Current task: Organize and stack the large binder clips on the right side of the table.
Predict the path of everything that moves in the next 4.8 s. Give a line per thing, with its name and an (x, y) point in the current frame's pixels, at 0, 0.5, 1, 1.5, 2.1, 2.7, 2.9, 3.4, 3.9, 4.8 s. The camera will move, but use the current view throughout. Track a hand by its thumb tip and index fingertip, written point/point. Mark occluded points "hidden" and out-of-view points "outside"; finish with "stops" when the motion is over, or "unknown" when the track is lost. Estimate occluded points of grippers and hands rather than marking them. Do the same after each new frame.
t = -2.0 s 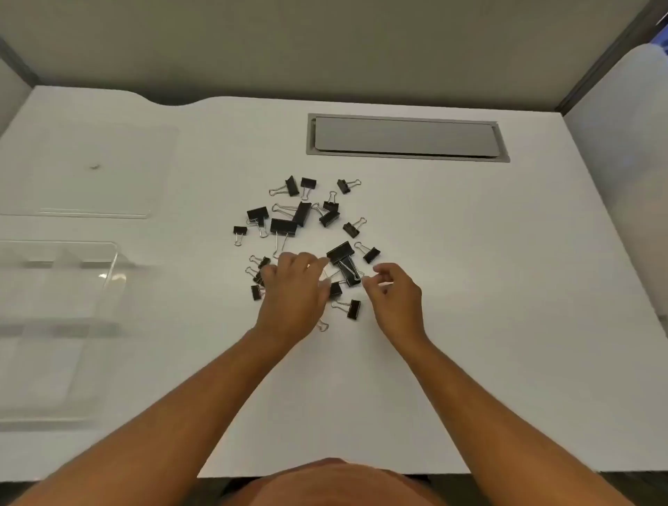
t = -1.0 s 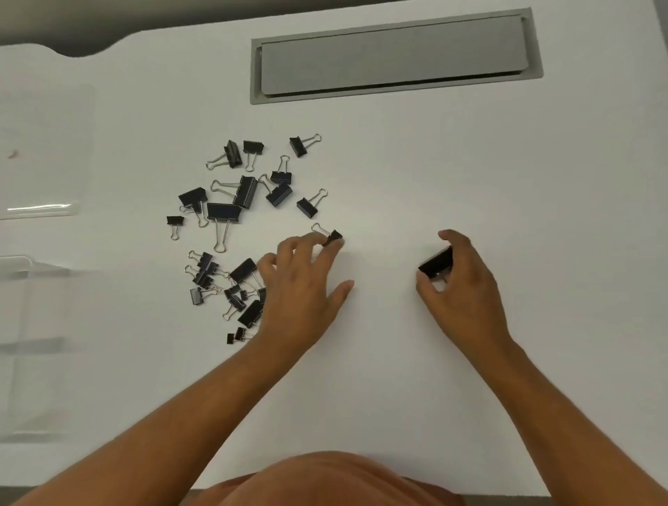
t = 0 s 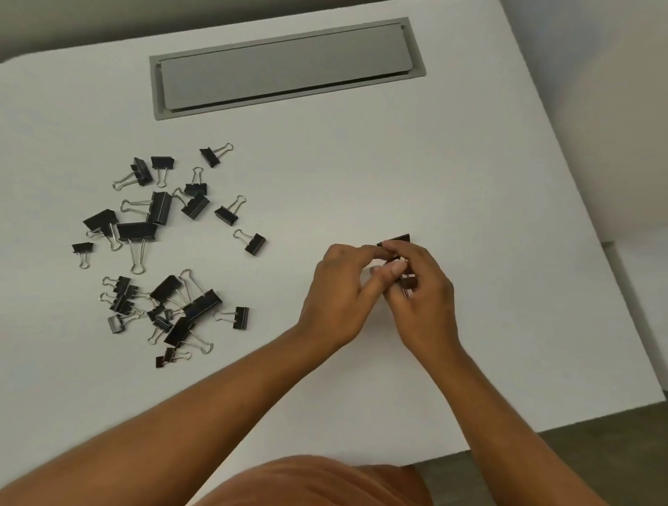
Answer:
large black binder clip: (405, 273) (416, 243) (422, 245) stops
large black binder clip: (202, 305) (202, 305) (201, 301) (84, 333) outside outside outside (216, 368) (404, 281) (389, 220)
large black binder clip: (137, 232) (137, 232) (137, 232) (137, 232) (137, 232) (136, 238) (131, 244) (315, 336) (439, 283) hidden
left hand: (397, 260)/(396, 252) (268, 316)/(271, 296) (214, 300)/(194, 292) (67, 326)/(96, 318) outside/(27, 355) outside outside/(3, 348) (229, 361)/(239, 351) (427, 277)/(394, 271) (187, 217)/(163, 201)
right hand: (382, 268)/(386, 244) (408, 246)/(421, 224) (252, 302)/(245, 270) (201, 342)/(185, 320) (146, 344)/(162, 313) (157, 233)/(122, 225) (142, 265)/(121, 232) (317, 341)/(306, 331) (432, 300)/(450, 263) (382, 223)/(384, 195)

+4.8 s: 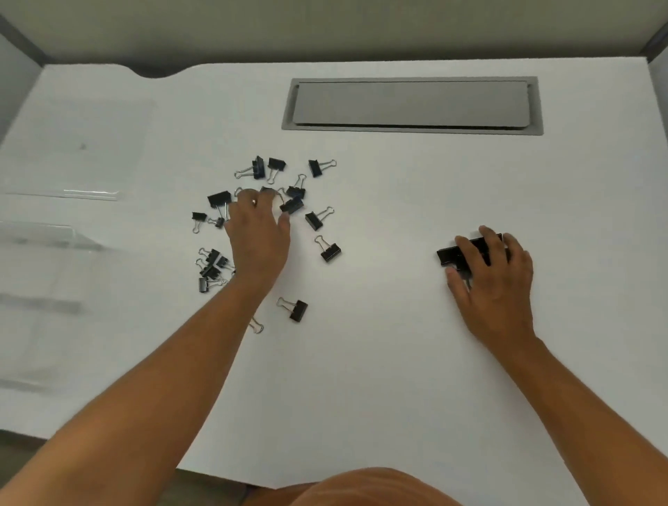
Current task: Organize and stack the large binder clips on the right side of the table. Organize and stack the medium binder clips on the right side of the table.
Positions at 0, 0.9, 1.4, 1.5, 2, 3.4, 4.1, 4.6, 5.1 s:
large black binder clip: (451, 256) (451, 256) (451, 235) (453, 222) (472, 209) (465, 209) stops
large black binder clip: (483, 244) (483, 244) (484, 218) (487, 208) (502, 198) stops
large black binder clip: (464, 267) (481, 248) hidden hidden hidden hidden hidden hidden hidden
large black binder clip: (263, 196) (469, 272) (455, 258) (458, 243) (466, 237) stops
medium black binder clip: (331, 252) (331, 252) (331, 252) (331, 252) (331, 252) (321, 295) (313, 317) hidden hidden
medium black binder clip: (314, 220) (314, 220) (314, 220) (314, 220) (314, 220) (314, 220) (318, 324) (300, 322) hidden
left hand: (283, 214)/(269, 196) (463, 285)/(468, 261) (445, 281)/(420, 239) (445, 281)/(422, 240) (436, 282)/(423, 248) (315, 319)/(326, 297) (299, 348)/(307, 319) (259, 361)/(266, 355) (173, 332)/(153, 313)
right hand: (456, 267)/(465, 241) (531, 262)/(547, 230) (449, 252)/(457, 219) (455, 237)/(462, 210) (479, 220)/(504, 185) (336, 243)/(322, 219) (341, 338)/(325, 308) (302, 341)/(306, 318) (316, 331)/(312, 323)

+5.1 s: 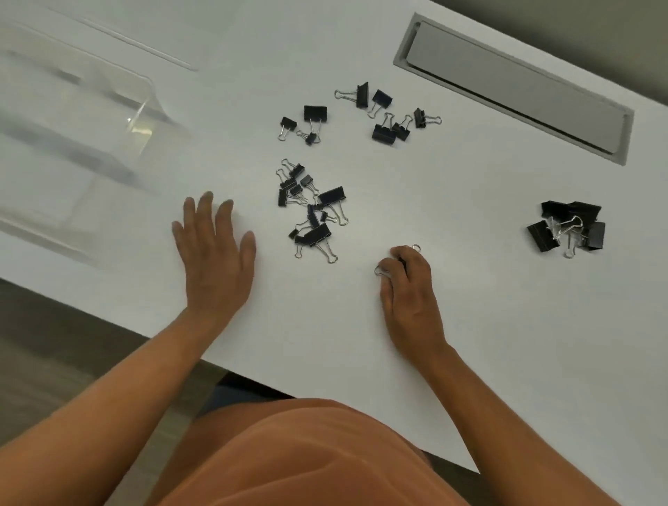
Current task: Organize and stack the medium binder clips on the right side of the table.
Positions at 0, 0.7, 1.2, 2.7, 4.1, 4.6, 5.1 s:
medium black binder clip: hidden hidden (382, 225) (382, 225) (382, 225) (382, 225) (378, 239)
medium black binder clip: (390, 257) (390, 257) (390, 257) (390, 257) (390, 257) (390, 257) (377, 271)
medium black binder clip: hidden hidden (404, 239) (404, 239) (404, 239) (404, 239) (394, 259)
medium black binder clip: (401, 131) (401, 131) (402, 138) (397, 225) (397, 225) (397, 225) hidden
medium black binder clip: (420, 118) (420, 118) (420, 118) (415, 207) (417, 239) (417, 239) hidden
medium black binder clip: (382, 99) (382, 99) (382, 99) (382, 99) (440, 205) (425, 234) hidden
left hand: (244, 235)/(225, 209) (265, 234)/(257, 207) stops
right hand: (390, 278)/(386, 270) (379, 217)/(380, 211) (407, 146)/(405, 134) (421, 215)/(412, 203) (430, 209)/(437, 201) (437, 226)/(437, 209) (372, 247)/(377, 229)

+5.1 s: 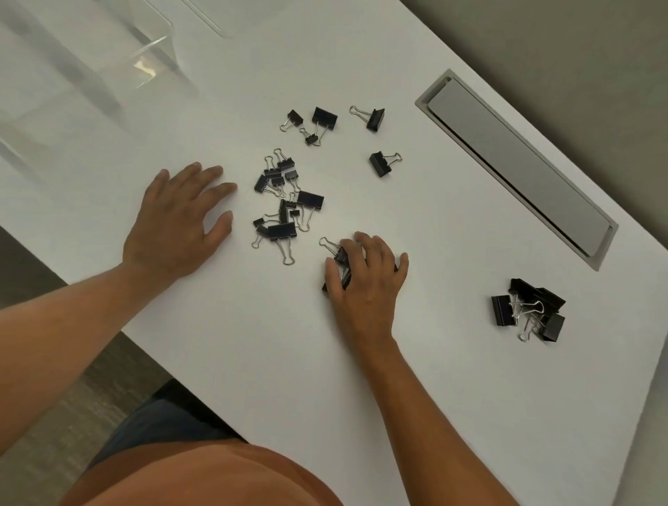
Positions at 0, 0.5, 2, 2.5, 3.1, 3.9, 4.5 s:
medium black binder clip: (341, 256) (357, 249) hidden hidden hidden hidden hidden
medium-large black binder clip: (380, 164) (380, 164) (374, 163) (373, 200) stops
medium-large black binder clip: (376, 120) (376, 120) (376, 120) (375, 118) (386, 172) (375, 184) (375, 184)
medium-large black binder clip: (325, 118) (325, 118) (325, 118) (325, 118) (325, 118) (387, 180) (393, 193)
medium-large black binder clip: (310, 200) (310, 200) (310, 200) (310, 200) (310, 200) (310, 200) (334, 219)
right hand: (332, 262)/(344, 247) (355, 253)/(363, 235) (360, 166)/(366, 149) (366, 147)/(367, 118) (381, 169)/(377, 156) (378, 172)/(374, 172) (329, 218)/(331, 206)

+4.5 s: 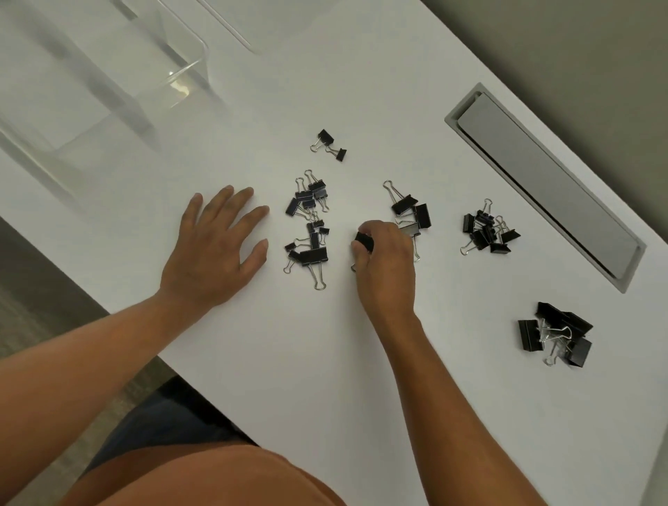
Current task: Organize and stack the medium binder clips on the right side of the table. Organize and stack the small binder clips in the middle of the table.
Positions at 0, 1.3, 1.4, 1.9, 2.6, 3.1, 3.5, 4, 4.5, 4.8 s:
medium-large black binder clip: (364, 242) (398, 237) (404, 238) (379, 252) hidden hidden hidden hidden hidden hidden
medium-large black binder clip: (313, 256) hidden hidden (313, 265) (393, 212) (394, 186) (406, 151) stops
small black binder clip: (292, 207) (292, 207) (292, 207) (292, 207) (292, 207) (292, 207) (292, 207) (289, 209) (269, 217) (271, 215)
small black binder clip: hidden hidden hidden hidden hidden (301, 228) (301, 228) (300, 235) (303, 242) (296, 240)
left hand: (260, 237)/(257, 205) (334, 262)/(327, 256) (323, 279)/(329, 255) (312, 263)/(319, 252) (389, 215)/(398, 196) (268, 186)/(275, 163) (269, 205)/(276, 170) (268, 218)/(287, 204) (264, 214)/(273, 203) (254, 201)/(262, 181)
right hand: (360, 243)/(362, 231) (387, 238)/(400, 226) (393, 236)/(405, 225) (372, 251)/(382, 242) (389, 231)/(423, 208) (390, 180)/(403, 170) (398, 152)/(420, 137) (296, 239)/(307, 224) (301, 250)/(306, 242) (292, 245)/(298, 242)

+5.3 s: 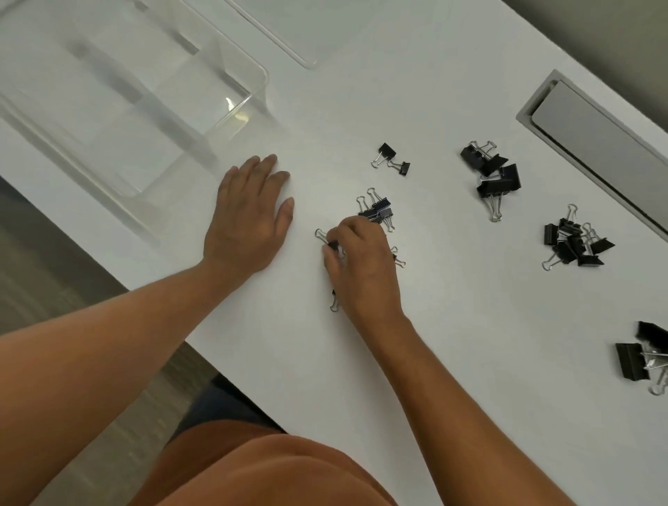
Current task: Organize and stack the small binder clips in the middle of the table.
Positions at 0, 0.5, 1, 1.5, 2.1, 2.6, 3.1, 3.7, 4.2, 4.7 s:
small black binder clip: (334, 244) (328, 236) (445, 245) (439, 252) (439, 252) (439, 252) (439, 252) hidden hidden hidden
small black binder clip: (394, 261) (423, 256) (452, 251) (456, 251) (456, 251) (456, 251) hidden hidden hidden hidden
small black binder clip: (381, 204) (381, 204) (381, 204) (381, 204) (381, 205) (417, 207) (453, 209) hidden hidden hidden
small black binder clip: (366, 214) (366, 214) (366, 214) (366, 214) (366, 214) (365, 199) (443, 206) hidden hidden hidden
small black binder clip: (387, 151) (387, 151) (387, 151) (387, 151) (387, 151) (387, 151) (387, 151) (387, 151) (387, 151) (405, 172)
right hand: (334, 249)/(334, 244) (331, 245)/(316, 230) (436, 244)/(433, 238) (368, 237)/(374, 221) (386, 211)/(373, 193) (354, 200)/(357, 185) (435, 213)/(426, 208) (437, 264)/(435, 245) (386, 155)/(391, 132) (396, 174)/(396, 159)

